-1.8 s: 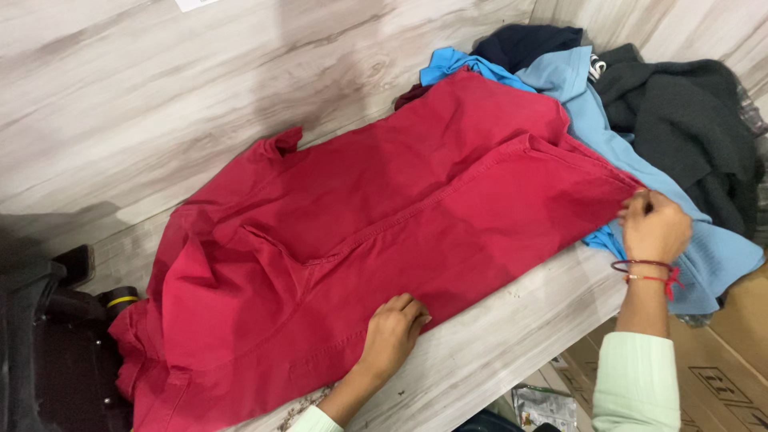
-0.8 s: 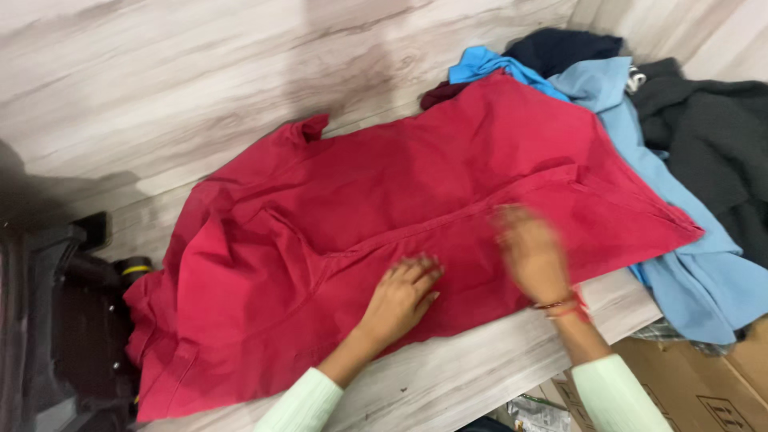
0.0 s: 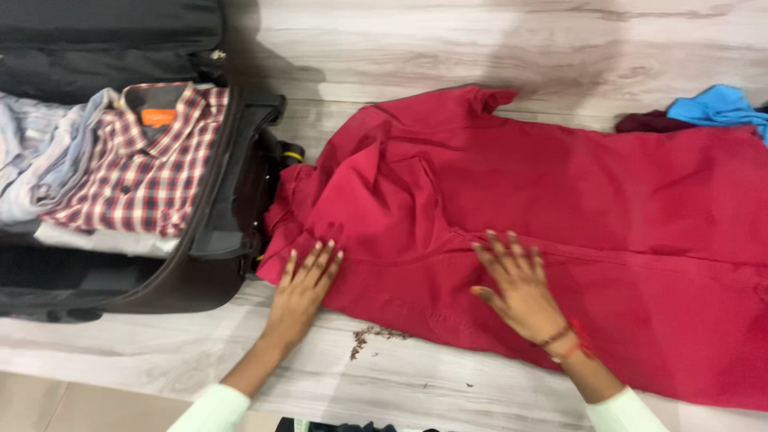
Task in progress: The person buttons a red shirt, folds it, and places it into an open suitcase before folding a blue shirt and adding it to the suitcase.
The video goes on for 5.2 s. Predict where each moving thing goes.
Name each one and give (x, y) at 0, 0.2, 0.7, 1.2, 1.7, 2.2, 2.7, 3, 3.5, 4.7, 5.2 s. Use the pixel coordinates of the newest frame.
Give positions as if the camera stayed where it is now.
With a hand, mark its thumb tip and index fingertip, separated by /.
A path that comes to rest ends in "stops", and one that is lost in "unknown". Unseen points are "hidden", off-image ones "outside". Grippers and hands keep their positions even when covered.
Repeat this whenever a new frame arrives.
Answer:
red button-up shirt: (522, 240) (517, 236) (527, 233) (526, 233) (517, 233) (514, 237) (511, 236) (516, 233) (520, 236) (543, 249) (543, 251)
left hand: (306, 287)/(340, 253) (296, 285)/(320, 254) (367, 158)/(345, 140) (340, 190)/(340, 178) (322, 179)/(337, 175) (335, 212)/(312, 191) (318, 199)/(325, 177) (335, 203)/(345, 196) (419, 236)/(421, 203) (523, 150)/(520, 122) (495, 134)/(504, 117)
right hand: (477, 290)/(482, 245) (477, 263)/(489, 222) (495, 247)/(507, 220) (437, 198)/(438, 172) (456, 199)/(439, 195) (423, 265)/(414, 251) (423, 276)/(422, 244) (428, 220)/(429, 212) (497, 229)/(504, 208) outside outside

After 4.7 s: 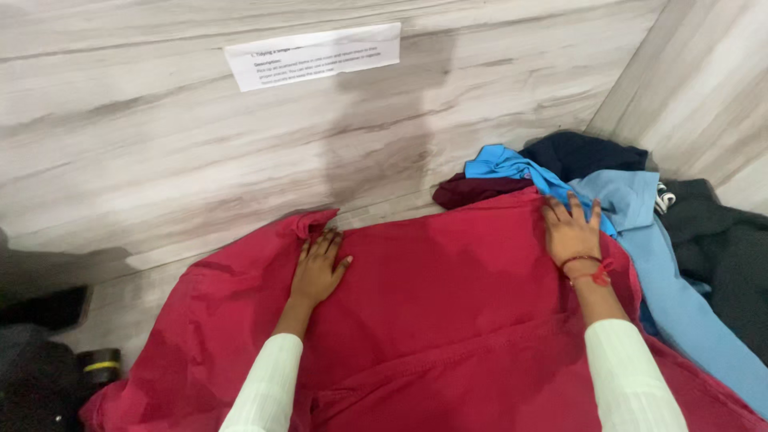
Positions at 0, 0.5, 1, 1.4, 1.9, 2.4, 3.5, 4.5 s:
red button-up shirt: (408, 342) (406, 348) (405, 403) (404, 402) (408, 394) (402, 389) (399, 379) (396, 378)
left hand: (350, 256)/(338, 230) (319, 251)/(320, 233) (349, 391)/(352, 384) (356, 423)/(352, 412) (481, 386)/(495, 351) (475, 381)/(489, 348) (474, 378)/(484, 346) (468, 369)/(470, 329)
right hand: (548, 220)/(542, 201) (533, 187)/(528, 189) (626, 310)/(612, 297) (631, 345)/(615, 334) (574, 408)/(570, 389) (620, 307)/(629, 295) (555, 273)/(550, 232) (550, 292)/(559, 249)

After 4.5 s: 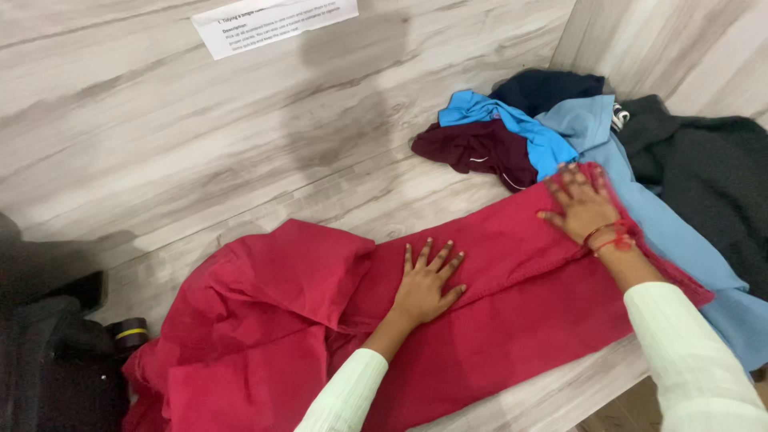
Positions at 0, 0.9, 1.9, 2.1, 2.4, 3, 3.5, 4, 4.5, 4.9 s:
red button-up shirt: (402, 312) (407, 331) (393, 359) (396, 358) (401, 351) (434, 330) (417, 331) (383, 336) (389, 341) (377, 354)
left hand: (465, 292)/(464, 259) (294, 370)/(281, 335) (286, 404)/(279, 378) outside (153, 427)/(162, 376) (165, 324)/(165, 308) (143, 327)/(153, 314) (145, 333)/(157, 313) (200, 351)/(203, 334) (247, 424)/(245, 380)
right hand: (533, 220)/(537, 182) (373, 264)/(392, 259) outside (351, 415)/(333, 393) (390, 309)/(384, 272) (456, 269)/(466, 234) (394, 290)/(399, 252) (310, 342)/(317, 316) outside outside

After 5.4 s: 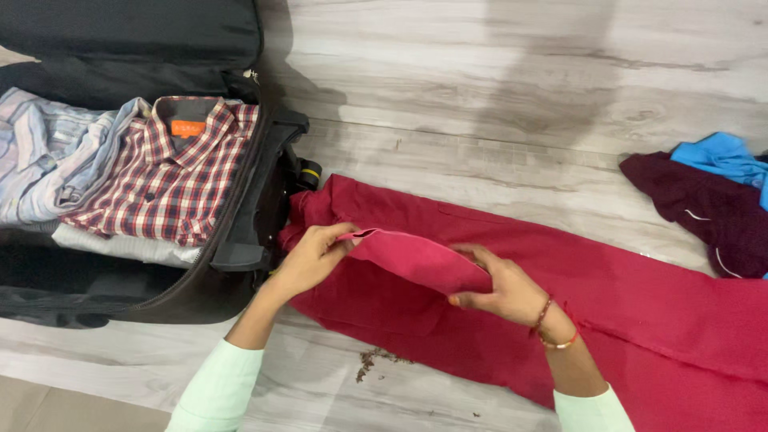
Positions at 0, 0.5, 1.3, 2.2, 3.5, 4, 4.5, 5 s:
red button-up shirt: (534, 312) (531, 307) (531, 312) (508, 299) (540, 310) (505, 299) stops
left hand: (359, 246)/(360, 239) (356, 194)/(350, 182) (337, 221)/(344, 189) (419, 288)/(417, 246) (488, 301)/(495, 263) (516, 317)/(531, 286) (514, 305)/(531, 288) (514, 309)/(531, 290)
right hand: (456, 300)/(458, 253) (460, 216)/(477, 198) (469, 250)/(484, 223) (425, 261)/(431, 225) outside outside outside outside

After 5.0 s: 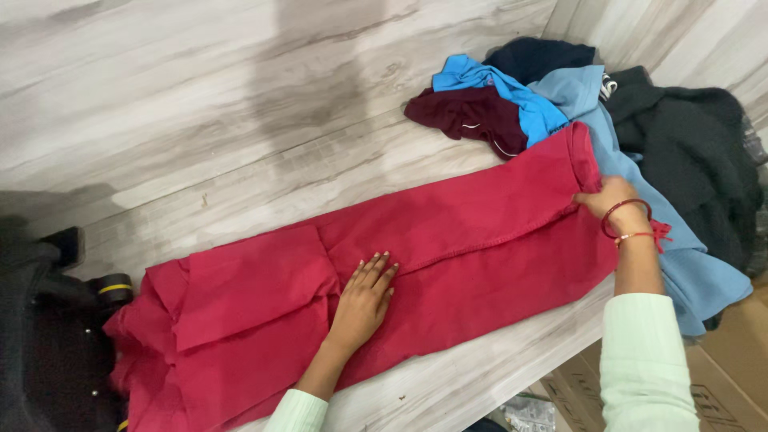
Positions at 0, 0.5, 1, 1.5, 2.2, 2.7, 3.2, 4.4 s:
red button-up shirt: (384, 276) (309, 298) (307, 308) (313, 306) (311, 307) (324, 304) (327, 303) (314, 317)
left hand: (391, 288)/(395, 264) (331, 250)/(350, 233) (326, 274)/(362, 254) (301, 246)/(317, 229) (389, 272)/(391, 253) (426, 292)/(406, 262) (426, 280)/(420, 270) (403, 275)/(386, 234)
right hand: (573, 197)/(596, 186) (297, 310)/(286, 287) (402, 231)/(402, 214) (442, 238)/(446, 217) (441, 221)/(429, 206) (417, 244)/(416, 226) (421, 240)/(418, 224) (407, 218)/(407, 191)

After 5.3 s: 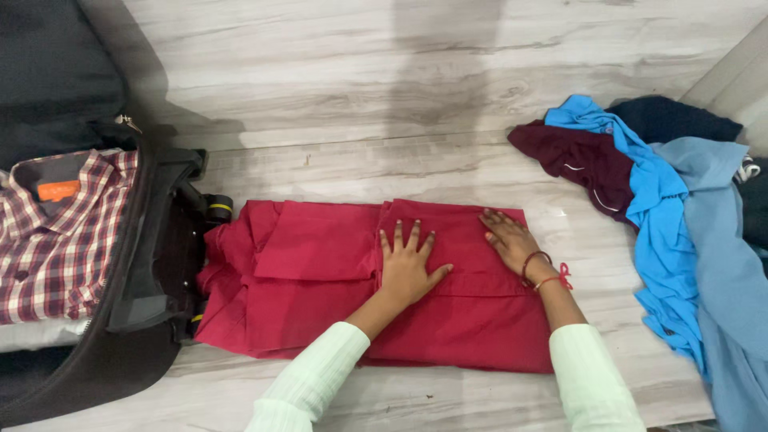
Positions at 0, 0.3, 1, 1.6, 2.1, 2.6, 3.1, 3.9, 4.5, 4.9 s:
red button-up shirt: (374, 284) (379, 281) (466, 297) (350, 288) (373, 282) (389, 260) (398, 281) (391, 300) (407, 296) (368, 312)
left hand: (448, 267)/(430, 234) (426, 247)/(407, 214) (490, 365)/(451, 296) (406, 356)/(410, 340) (410, 358)/(437, 346) outside outside (379, 314)/(388, 283) (345, 296)/(309, 263) (280, 315)/(288, 279)
right hand: (483, 237)/(477, 217) (530, 264)/(550, 245) (613, 260)/(599, 256) (365, 268)/(350, 249) (439, 252)/(430, 245) (397, 329)/(360, 273) (415, 242)/(375, 215) (415, 347)/(403, 296) (469, 278)/(498, 249) (437, 263)/(429, 252)

